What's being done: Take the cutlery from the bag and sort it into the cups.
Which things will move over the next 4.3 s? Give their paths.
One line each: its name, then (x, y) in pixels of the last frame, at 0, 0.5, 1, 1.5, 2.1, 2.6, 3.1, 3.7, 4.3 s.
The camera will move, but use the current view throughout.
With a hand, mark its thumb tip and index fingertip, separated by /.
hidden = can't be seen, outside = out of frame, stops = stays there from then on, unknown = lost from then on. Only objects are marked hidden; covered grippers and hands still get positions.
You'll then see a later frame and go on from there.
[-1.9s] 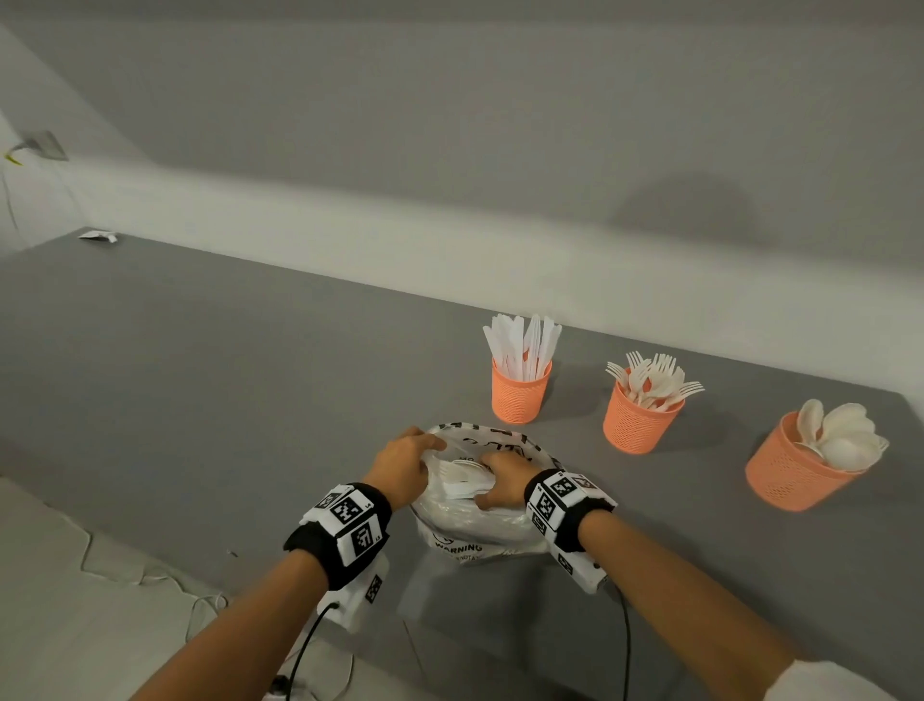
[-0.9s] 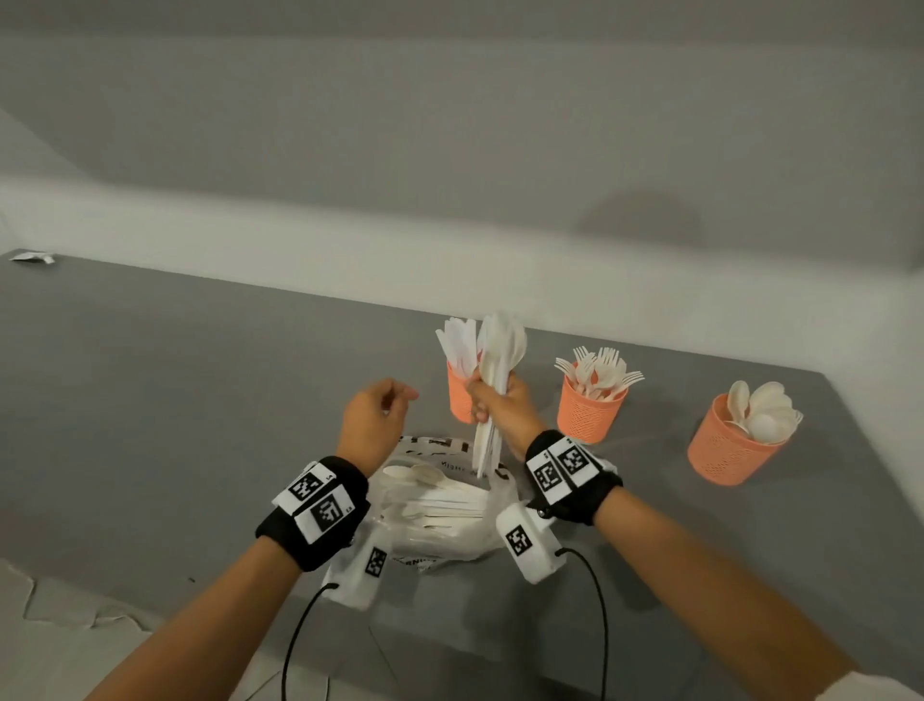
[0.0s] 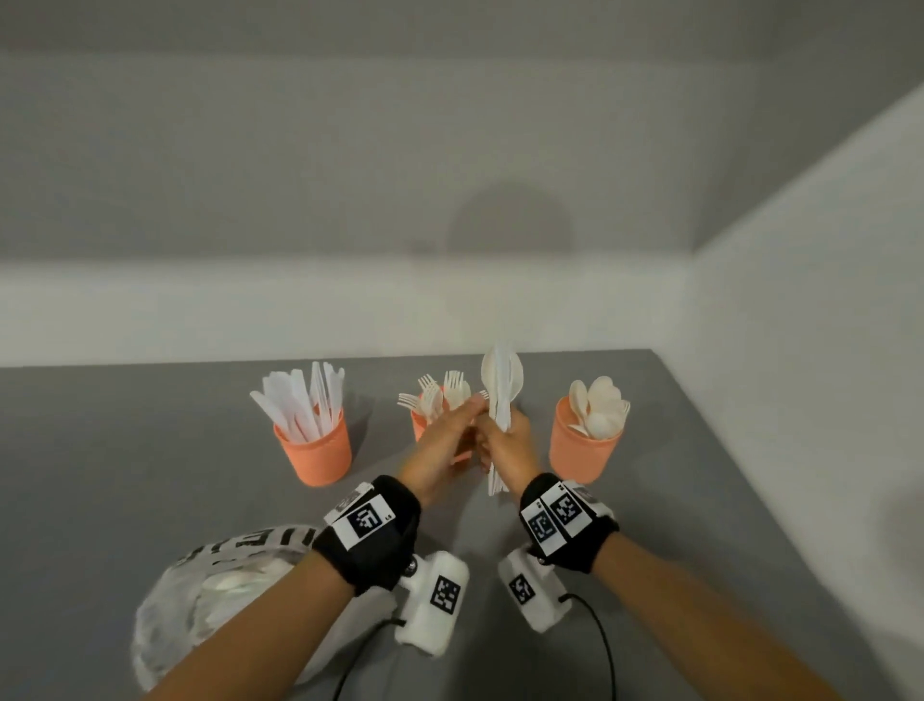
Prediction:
bunch of white plastic cutlery: (500, 416) (490, 428) (504, 422) (508, 425) (506, 425) (500, 424) (485, 415) (485, 429) (473, 426)
few white plastic knives: hidden hidden hidden (448, 406) (442, 403) (432, 398) (442, 380) (426, 395) (308, 337)
left hand: (479, 398)/(499, 422) (515, 394)/(514, 410) (485, 382)/(479, 390) (422, 353)/(430, 359) (450, 371)/(451, 377) (429, 342)/(441, 367) (464, 368)/(461, 377) (427, 346)/(445, 362) (323, 292)/(329, 328)
right hand: (479, 417)/(471, 415) (466, 439)/(462, 446) (480, 415)/(482, 431) (497, 407)/(488, 437) (490, 411)/(476, 433) (485, 418)/(481, 439) (475, 431)/(469, 427) (477, 403)/(465, 434) (460, 416)/(456, 435)

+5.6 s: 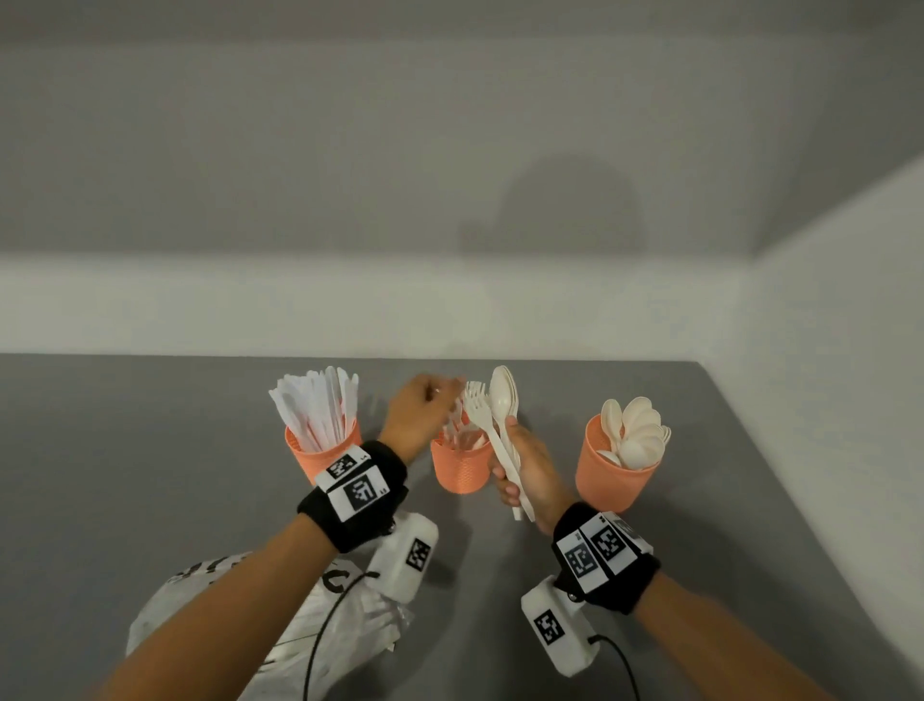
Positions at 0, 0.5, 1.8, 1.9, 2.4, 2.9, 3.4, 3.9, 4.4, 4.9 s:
bunch of white plastic cutlery: (507, 441) (531, 438) (541, 464) (550, 464) (690, 371) (668, 404) (637, 428) hidden hidden hidden
white plastic fork: (494, 438) (444, 424) hidden hidden hidden hidden hidden hidden hidden hidden
white plastic fork: hidden hidden (517, 427) (514, 424) (433, 354) (430, 392) (455, 414) hidden hidden hidden
left hand: (458, 375)/(456, 393) (459, 382)/(470, 378) (534, 423)/(530, 427) (543, 404)/(539, 417) (420, 318)/(426, 305) (419, 367)/(422, 328) (442, 389)/(449, 364) (496, 418)/(457, 381) (487, 414)/(462, 373) (504, 423)/(465, 374)
right hand: (507, 414)/(485, 438) (525, 420)/(508, 436) (529, 441)/(513, 451) (539, 434)/(521, 438) (706, 354)/(701, 328) (672, 402)/(667, 377) (650, 415)/(627, 396) (608, 420)/(641, 386) (587, 412)/(630, 375) (581, 423)/(617, 370)

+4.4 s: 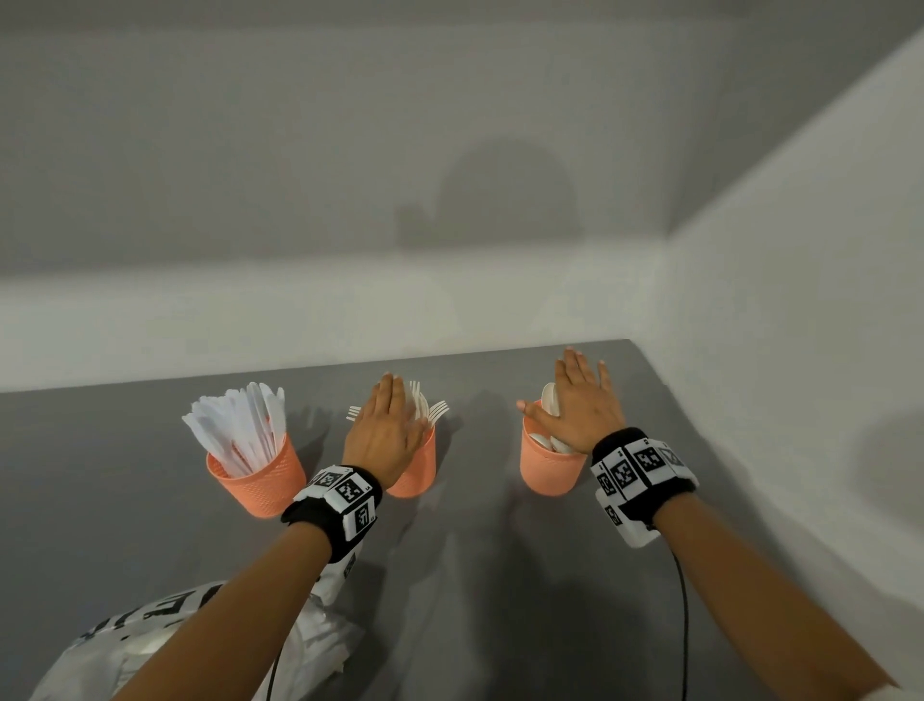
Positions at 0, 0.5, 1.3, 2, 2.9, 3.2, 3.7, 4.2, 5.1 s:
white printed plastic bag: (188, 643) (188, 643) (188, 643) outside outside outside (154, 675) stops
bunch of white plastic cutlery: hidden hidden hidden (190, 633) (154, 628) (138, 603) (335, 446) (434, 425) (467, 412)
left hand: (422, 414)/(394, 374) (438, 421)/(396, 375) (161, 595)/(153, 615) (77, 662)/(135, 611) (62, 630)/(119, 609) (90, 613)/(109, 621) (250, 476)/(274, 491) (425, 455)/(448, 455) (414, 406)/(422, 409)
right hand: (520, 400)/(560, 359) (515, 411)/(547, 356) (193, 672)/(220, 652) outside/(202, 621) (171, 666)/(157, 611) (104, 668)/(111, 642) (298, 412)/(303, 441) (401, 407)/(406, 427) (433, 402)/(426, 407)

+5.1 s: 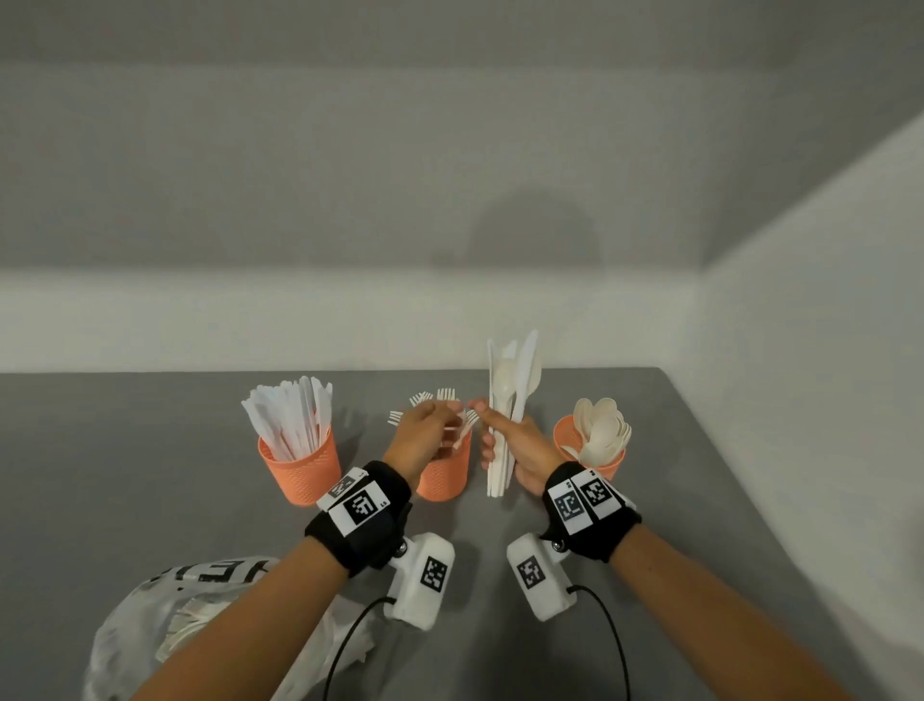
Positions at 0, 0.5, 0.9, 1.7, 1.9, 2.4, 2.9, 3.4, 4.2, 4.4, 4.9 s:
bunch of white plastic cutlery: (507, 415) (496, 436) (505, 447) (503, 445) (500, 448) (517, 448) (502, 457) (504, 445) (496, 433) (502, 434) (494, 445)
few white plastic knives: hidden hidden (462, 358) (454, 412) (457, 412) (408, 405) (439, 386) (430, 421) (397, 424) (399, 429) (272, 342)
left hand: (458, 406)/(465, 410) (487, 381)/(479, 386) (434, 330)/(439, 339) (462, 393)/(473, 412) (473, 403)/(481, 420) (430, 366)/(430, 382) (474, 387)/(469, 388) (455, 387)/(457, 403) (393, 359)/(407, 387) (418, 384)/(414, 415) (285, 299)/(292, 347)
right hand: (475, 403)/(469, 407) (458, 439)/(459, 443) (471, 444)/(465, 441) (470, 432)/(456, 444) (468, 434)/(452, 447) (487, 429)/(469, 432) (472, 444)/(448, 448) (479, 427)/(462, 437) (491, 451)/(484, 447) (493, 446)/(489, 449) (464, 436)/(490, 457)

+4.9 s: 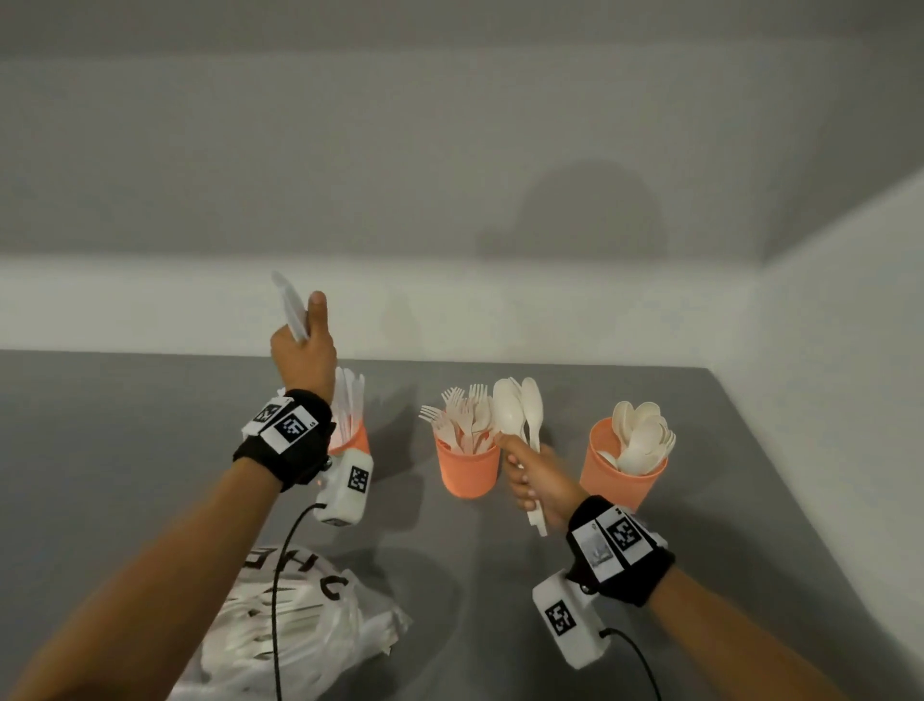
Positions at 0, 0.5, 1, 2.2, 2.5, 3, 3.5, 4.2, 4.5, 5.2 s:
bunch of white plastic cutlery: (525, 448) (513, 438) (514, 440) (508, 456) (491, 431) (518, 445) (646, 380) (627, 411) (623, 426) hidden
few white plastic knives: (305, 335) (320, 397) (333, 402) hidden hidden hidden hidden hidden hidden hidden
white plastic fork: hidden hidden hidden hidden hidden (490, 422) (447, 361) (441, 402) (450, 410) hidden
left hand: (318, 292)/(324, 341) (337, 368)/(327, 374) (357, 382)/(353, 398) (510, 411)/(512, 414) (499, 380)/(477, 377) (489, 398)/(488, 402) (428, 338)/(429, 309) (420, 374)/(431, 362) (430, 381)/(440, 370) (473, 419)/(442, 394)
right hand: (495, 437)/(521, 461) (484, 425)/(504, 448) (484, 427)/(505, 452) (469, 448)/(474, 470) (484, 434)/(479, 428) (519, 420)/(496, 441) (623, 391)/(621, 380) (606, 420)/(608, 417) (618, 425)/(607, 393) (607, 434)/(624, 398)

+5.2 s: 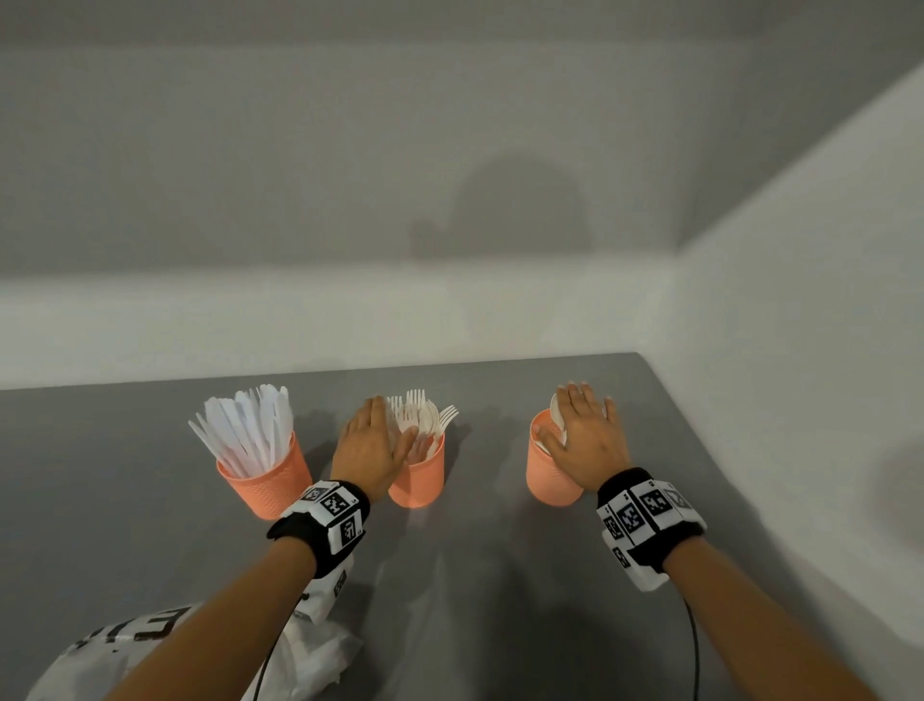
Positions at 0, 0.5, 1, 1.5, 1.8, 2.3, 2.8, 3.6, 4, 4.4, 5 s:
white printed plastic bag: (209, 658) (209, 658) (209, 658) (182, 698) (195, 680) (183, 677) (168, 690) (174, 692) (168, 696) (170, 693) (190, 663)
bunch of white plastic cutlery: hidden hidden hidden hidden (172, 681) (173, 664) (175, 664) (180, 661) (177, 642) (174, 641) (165, 643)
left hand: (412, 425)/(380, 402) (434, 424)/(378, 378) (281, 444)/(277, 421) (146, 664)/(152, 656) (75, 696)/(144, 616) (54, 698)/(121, 623) outside/(114, 633) outside/(121, 632) (46, 699)/(113, 629) (45, 694)/(109, 627) (65, 647)/(107, 598)
right hand: (543, 427)/(559, 389) (504, 416)/(538, 366) (281, 510)/(276, 495) (199, 684)/(221, 665) outside/(216, 646) (196, 666)/(215, 627) outside/(210, 627) (188, 690)/(220, 643) (175, 675)/(188, 617) (177, 673)/(178, 618) (170, 673)/(169, 637)

